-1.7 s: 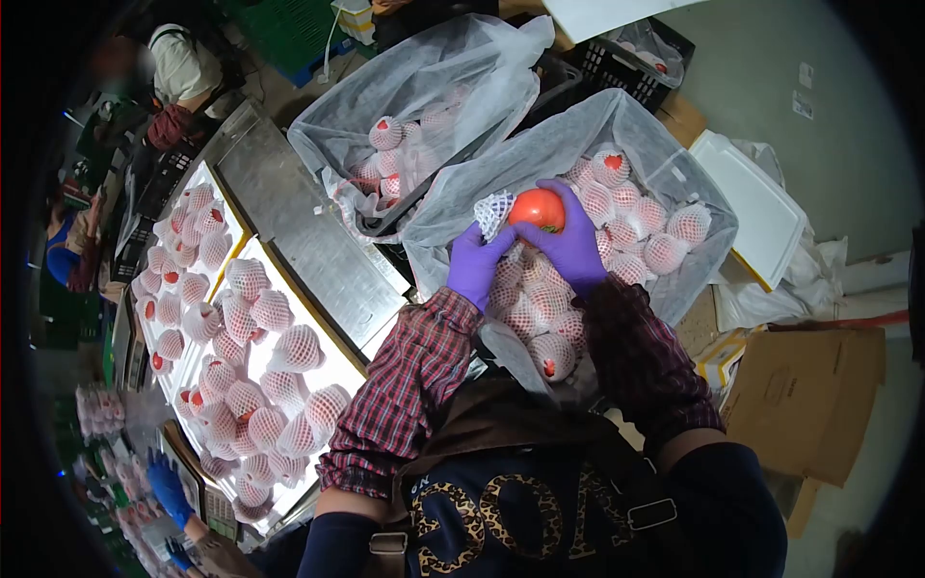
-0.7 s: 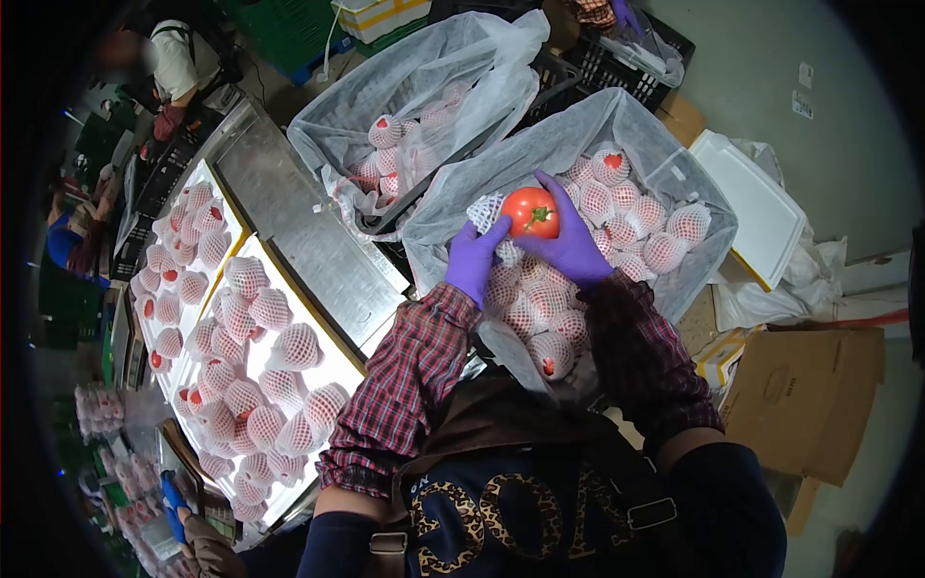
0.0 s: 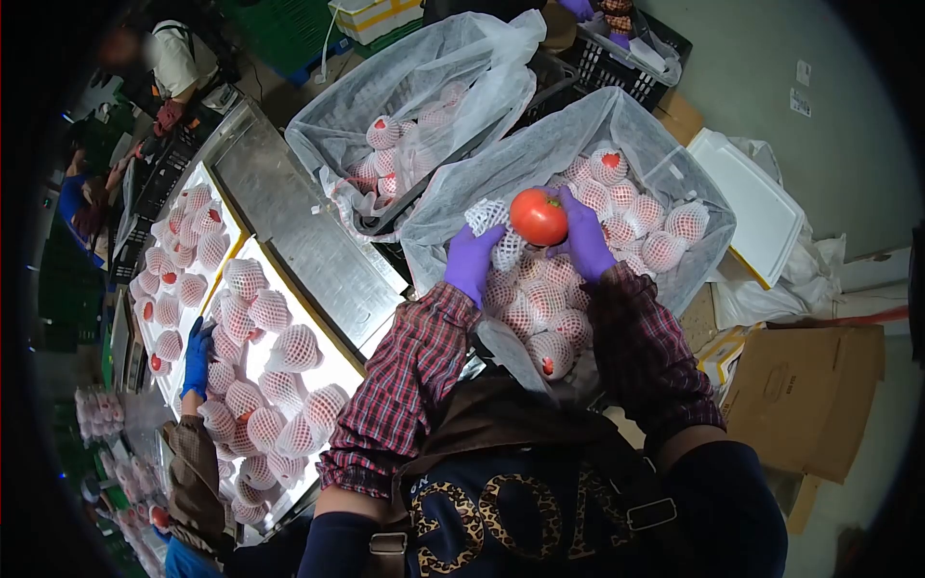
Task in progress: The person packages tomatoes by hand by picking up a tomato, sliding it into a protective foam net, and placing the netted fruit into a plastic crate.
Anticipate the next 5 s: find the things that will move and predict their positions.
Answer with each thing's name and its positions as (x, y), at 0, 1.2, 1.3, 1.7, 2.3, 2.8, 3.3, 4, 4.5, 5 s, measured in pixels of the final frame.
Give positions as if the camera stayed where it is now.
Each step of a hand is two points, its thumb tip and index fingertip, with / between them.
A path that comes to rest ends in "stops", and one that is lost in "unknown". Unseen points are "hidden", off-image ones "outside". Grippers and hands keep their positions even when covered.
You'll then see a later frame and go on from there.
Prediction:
red tomato: (538, 217) (520, 212) (526, 204) (516, 212) (527, 235) (465, 225) (244, 376) (249, 365) stops
white foam net: (494, 230) (494, 236) (495, 234) (487, 223) (525, 215) (481, 221) (245, 371) (246, 363) stops
red tomato in foam net: hidden hidden hidden hidden hidden hidden (521, 294) (511, 217) (515, 235) (513, 226)
left hand: (500, 227)/(498, 212) (497, 210)/(506, 204) (496, 216)/(500, 203) (512, 232)/(514, 212) (513, 226)/(520, 211) (460, 232)/(422, 190) (254, 372)/(225, 351) (491, 222)/(497, 225) (522, 234)/(499, 207) (477, 209)/(512, 217)
right hand: (561, 191)/(540, 196) (539, 209)/(533, 185) (544, 203)/(535, 183) (555, 192)/(531, 216) (546, 204)/(544, 195) (553, 206)/(536, 215) (509, 329)/(506, 311) (516, 234)/(527, 204) (541, 207)/(533, 203) (538, 213)/(535, 202)

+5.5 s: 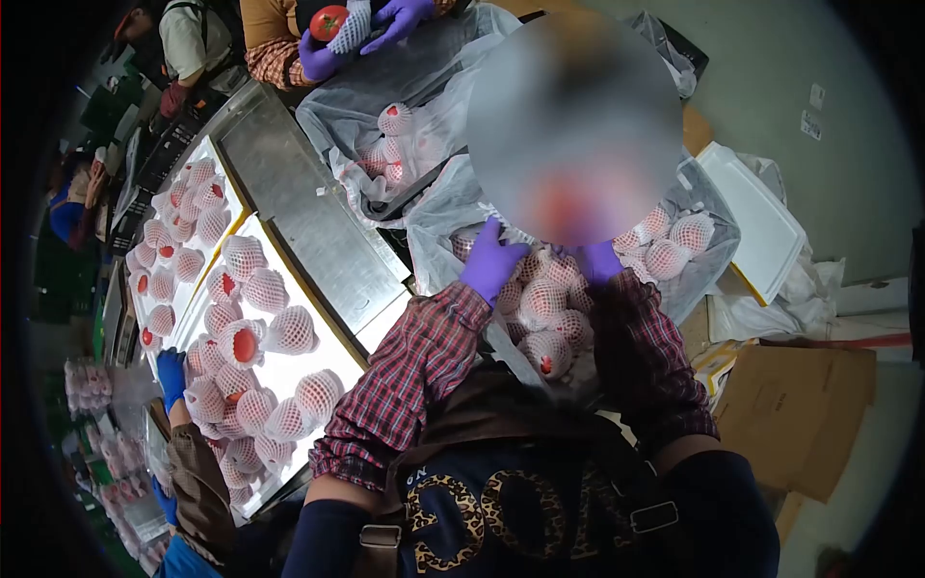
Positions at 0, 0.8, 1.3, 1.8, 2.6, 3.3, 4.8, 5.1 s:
red tomato in foam net: (561, 207) (521, 239) (192, 264) (193, 301) hidden hidden hidden hidden
red tomato: hidden hidden hidden hidden (500, 206) (515, 225) (516, 232) (547, 185)
white foam net: hidden hidden hidden hidden (498, 205) (545, 227) (525, 272) (518, 244)
left hand: (526, 237)/(515, 217) (527, 233)/(504, 211) (200, 261)/(192, 254) (213, 237)/(219, 222) (490, 209)/(485, 195) (505, 228)/(529, 216) (502, 214)/(539, 224) (512, 233)/(515, 229)
right hand: (580, 187)/(547, 208) (550, 221)/(552, 205) (518, 282)/(525, 251) (500, 285)/(496, 236) (513, 234)/(506, 191) (548, 221)/(534, 213) (553, 240)/(535, 205) (587, 170)/(555, 179)

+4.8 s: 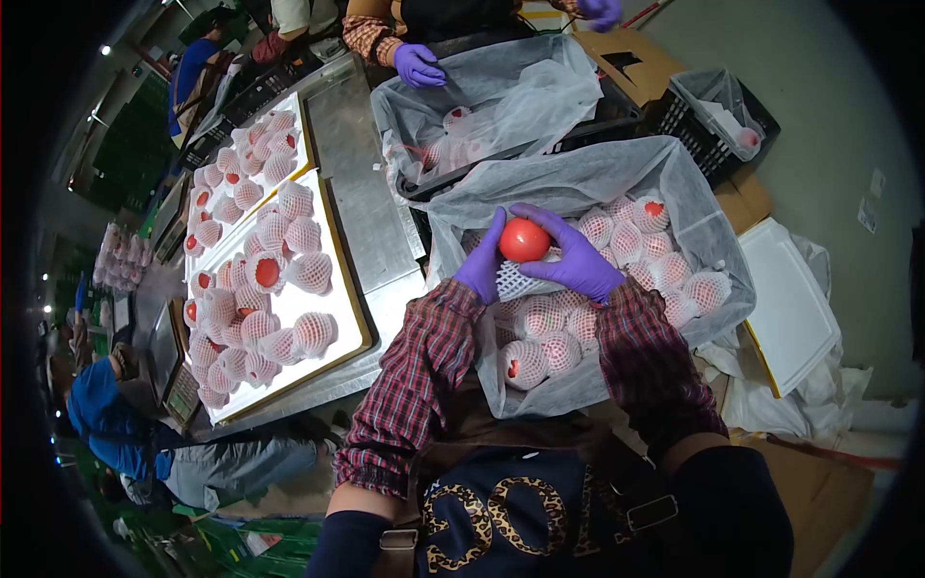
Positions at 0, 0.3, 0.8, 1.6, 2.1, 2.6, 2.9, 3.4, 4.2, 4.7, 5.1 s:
red tomato: (523, 240) (563, 204) (534, 229) (538, 227) (337, 237) (280, 305) stops
white foam net: (523, 279) (528, 255) (511, 213) (543, 241) (342, 233) (279, 310) stops
red tomato: hidden hidden hidden hidden (517, 367) (512, 356) (516, 223) (527, 219) (518, 240) (527, 228) (555, 200)
white foam net: hidden hidden hidden hidden (518, 367) (512, 357) (516, 221) (528, 210) (512, 264) (530, 261) (523, 244)
left hand: (500, 212)/(538, 233) (513, 237)/(522, 236) (540, 254)/(509, 218) (501, 234)/(516, 212) (327, 259)/(297, 233) (373, 253)/(344, 217) (502, 226)/(493, 210) (504, 227)/(511, 222) (493, 224)/(516, 223) (500, 227)/(521, 226) (490, 229)/(507, 224)
right hand: (531, 241)/(525, 208) (586, 189)/(563, 195) (540, 219)/(547, 197) (553, 220)/(534, 212) (529, 326)/(517, 302) (522, 372)/(496, 328) (519, 241)/(527, 205) (533, 230)/(538, 198) (517, 255)/(521, 199) (534, 229)/(537, 196) (581, 192)/(556, 188)

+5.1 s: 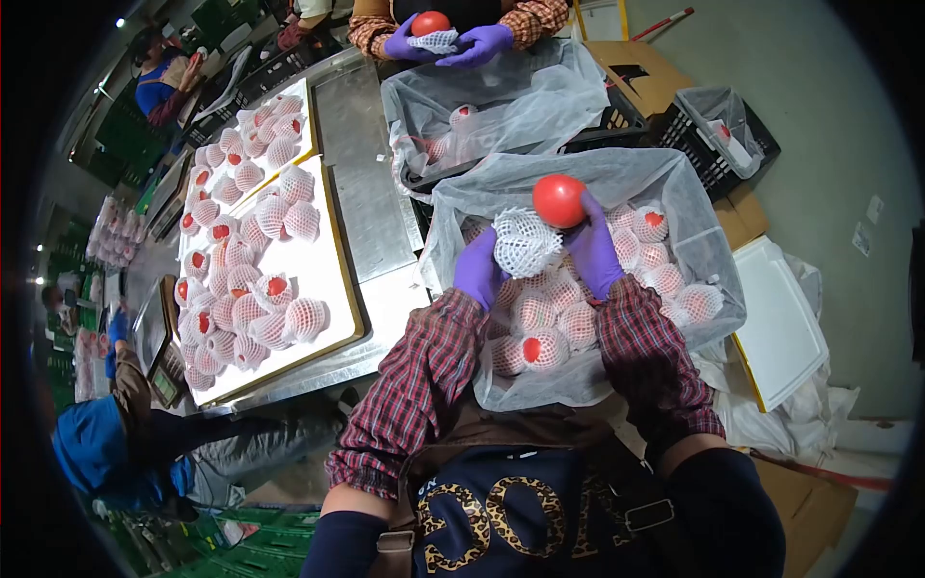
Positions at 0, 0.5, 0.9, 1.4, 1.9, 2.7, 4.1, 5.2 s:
red tomato: (559, 201) (548, 240) (521, 230) (525, 238) (529, 237) (615, 194) hidden hidden
white foam net: (525, 243) (516, 271) (527, 253) (527, 218) (554, 215) (615, 194) hidden hidden
left hand: (492, 226)/(509, 222) (511, 248)/(502, 236) (497, 221)/(514, 222) (521, 236)/(520, 217) (524, 238)/(521, 217) (513, 237)/(510, 228) (514, 227)/(514, 219) (491, 218)/(515, 229)
right hand: (586, 195)/(560, 190) (580, 218)/(538, 218) (525, 251)/(536, 206) (554, 224)/(549, 214) (577, 203)/(563, 206) (624, 185)/(609, 180) (520, 265)/(517, 209) (523, 246)/(522, 208)

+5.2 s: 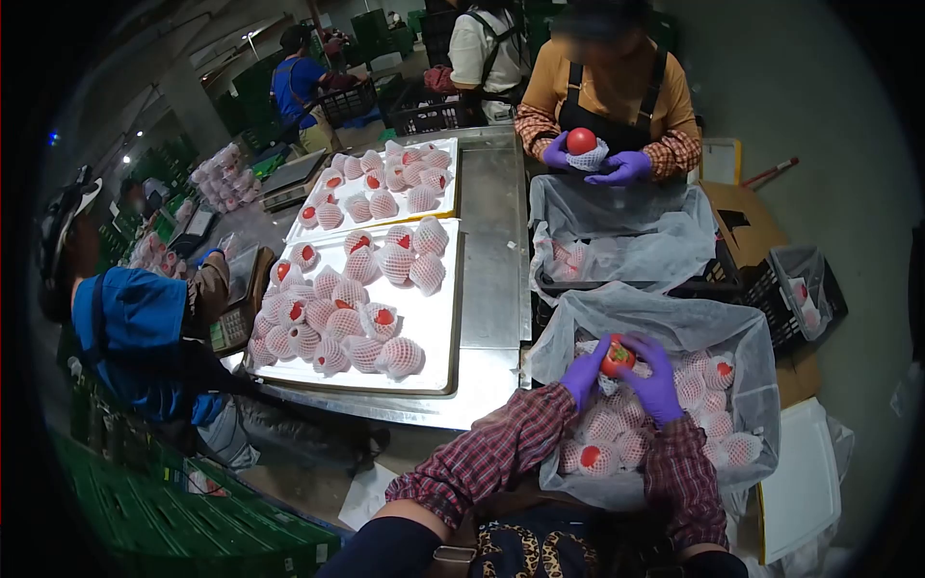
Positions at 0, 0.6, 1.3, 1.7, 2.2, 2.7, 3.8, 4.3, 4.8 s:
red tomato: (616, 357) (615, 354) (616, 352) (624, 350) (625, 351) (618, 355) (416, 324) stops
white foam net: (607, 376) (600, 378) (584, 346) (600, 338) (607, 333) (622, 336) (416, 324) stops
red tomato in foam net: hidden hidden hidden hidden hidden hidden hidden (617, 381) (622, 362)
left hand: (604, 336)/(616, 350) (595, 333)/(612, 342) (594, 335)/(610, 340) (618, 345)/(623, 341) (619, 358)/(627, 342) (609, 359)/(626, 345) (439, 339)/(430, 306) (615, 364)/(618, 352) (606, 343)/(611, 349)
right hand: (625, 367)/(634, 336) (608, 380)/(629, 331) (616, 371)/(637, 332) (655, 339)/(637, 361) (644, 352)/(641, 343) (663, 341)/(656, 334) (620, 413)/(634, 380) (605, 405)/(621, 375) (621, 375)/(631, 345)

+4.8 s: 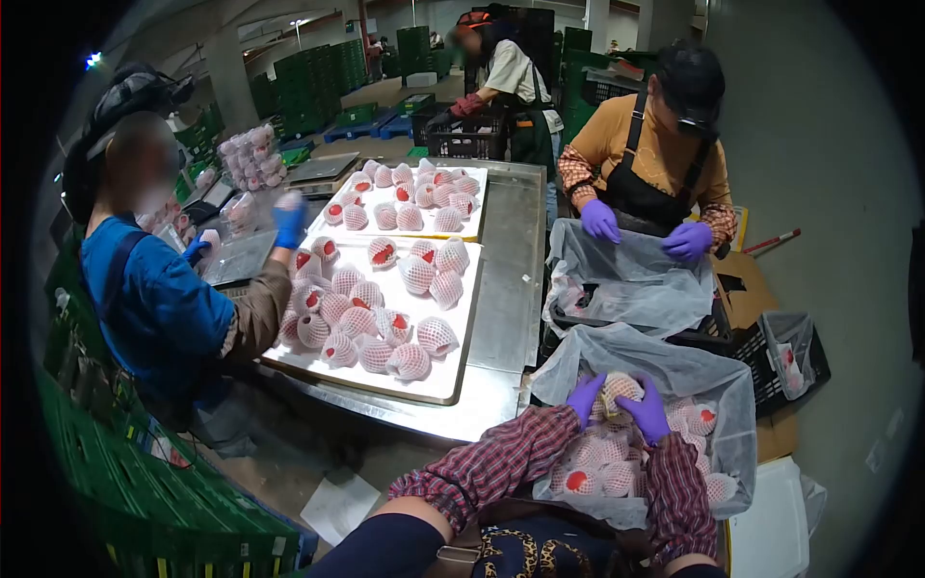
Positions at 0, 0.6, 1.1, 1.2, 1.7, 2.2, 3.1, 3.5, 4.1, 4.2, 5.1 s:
red tomato in foam net: (620, 393) (615, 387) (617, 399) (611, 389) (617, 388) (630, 385) (646, 389) (800, 349) hidden hidden hidden
red tomato in foam net: hidden hidden hidden hidden hidden hidden hidden (685, 425) (655, 427) (651, 407) (626, 391)
left hand: (609, 373)/(611, 380) (622, 388)/(606, 366) (611, 380)/(626, 381) (607, 374)/(617, 374) (605, 372)/(617, 373) (635, 397)/(628, 372) (613, 378)/(617, 379) (604, 368)/(609, 376) (614, 381)/(614, 386) (624, 382)/(628, 390) (611, 364)/(627, 386)
right hand: (618, 404)/(629, 379) (644, 392)/(640, 384) (624, 396)/(628, 381) (640, 391)/(646, 377) (610, 405)/(638, 370) (656, 380)/(633, 385) (640, 400)/(650, 378) (768, 359)/(759, 363) (645, 445)/(658, 412) (644, 416)/(656, 387) (643, 384)/(649, 368)

